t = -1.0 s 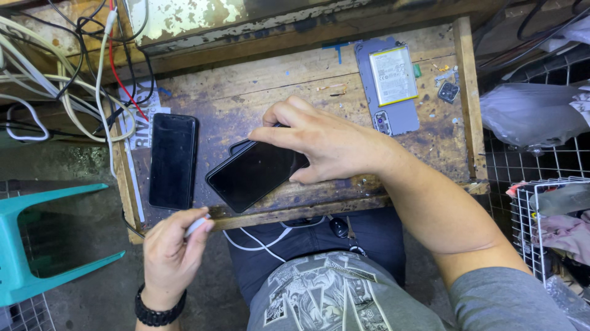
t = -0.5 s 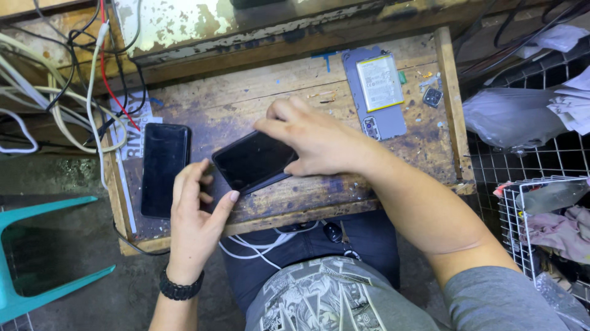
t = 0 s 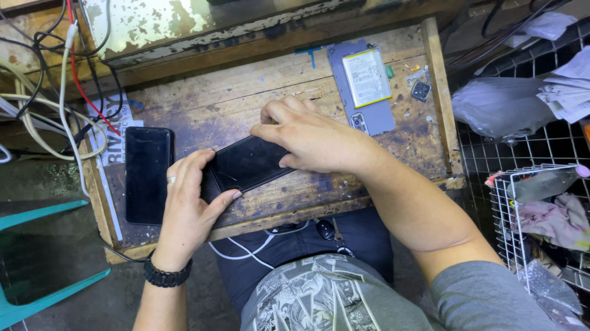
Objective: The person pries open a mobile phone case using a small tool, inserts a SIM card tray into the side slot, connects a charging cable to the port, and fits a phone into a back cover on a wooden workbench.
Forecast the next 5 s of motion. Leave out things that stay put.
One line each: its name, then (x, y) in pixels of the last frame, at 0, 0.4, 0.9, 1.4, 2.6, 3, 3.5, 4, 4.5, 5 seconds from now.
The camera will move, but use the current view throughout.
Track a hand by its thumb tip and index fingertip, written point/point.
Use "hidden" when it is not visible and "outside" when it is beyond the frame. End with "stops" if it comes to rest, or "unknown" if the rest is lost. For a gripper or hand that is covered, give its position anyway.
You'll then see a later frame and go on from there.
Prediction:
black smartphone with cracked screen: (255, 161) (256, 160) (256, 156) (260, 142) (277, 138) (206, 136) (209, 145) (212, 148) (214, 144) (228, 148)
black phone case: (254, 165) (256, 165) (255, 152) (258, 135) (272, 132) (204, 137) (205, 148) (211, 152) (213, 146) (228, 149)
white charging cable: (244, 254) (244, 254) (244, 254) (244, 254) (244, 254) (244, 254) (250, 252) (244, 254) (237, 239) (248, 233)
left hand: (239, 193)/(211, 150) (244, 199)/(212, 144) (240, 187)/(199, 147) (210, 155)/(208, 142) (258, 151)/(248, 141) (196, 143)/(199, 140) (199, 154)/(198, 141) (197, 155)/(204, 141) (199, 151)/(204, 138) (211, 152)/(218, 147)
right hand: (286, 166)/(254, 130) (293, 169)/(266, 129) (290, 144)/(283, 126) (302, 125)/(290, 116) (295, 123)/(284, 111) (280, 86)/(273, 71) (291, 278)/(271, 280) (265, 272)/(259, 267) (279, 210)/(270, 208) (272, 193)/(265, 186)

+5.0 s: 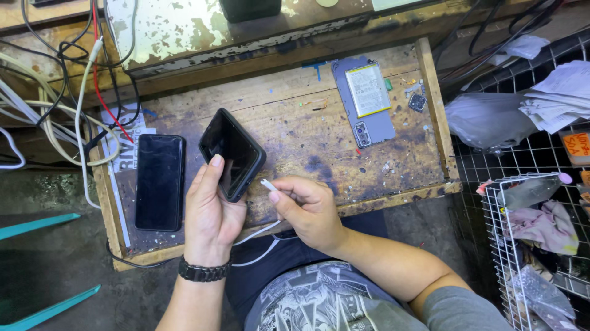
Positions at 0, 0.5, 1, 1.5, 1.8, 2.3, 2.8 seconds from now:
black smartphone with cracked screen: (231, 154) (202, 149) (208, 163) (214, 167) (238, 162) (238, 167) (182, 177)
black phone case: (233, 154) (202, 149) (208, 163) (215, 167) (238, 162) (239, 167) (182, 177)
white charging cable: (249, 237) (247, 252) (250, 259) (249, 283) (265, 231) (271, 233) (250, 265)
left hand: (215, 158)/(222, 152) (200, 164)/(187, 148) (203, 173)/(193, 158) (201, 174)/(203, 159) (225, 168)/(226, 155) (224, 172)/(227, 157) (184, 191)/(164, 173)
right hand: (273, 197)/(266, 191) (281, 274)/(263, 270) (271, 243)/(274, 236) (283, 267)/(273, 254) (284, 216)/(286, 198) (285, 216)/(284, 202) (275, 269)/(265, 260)

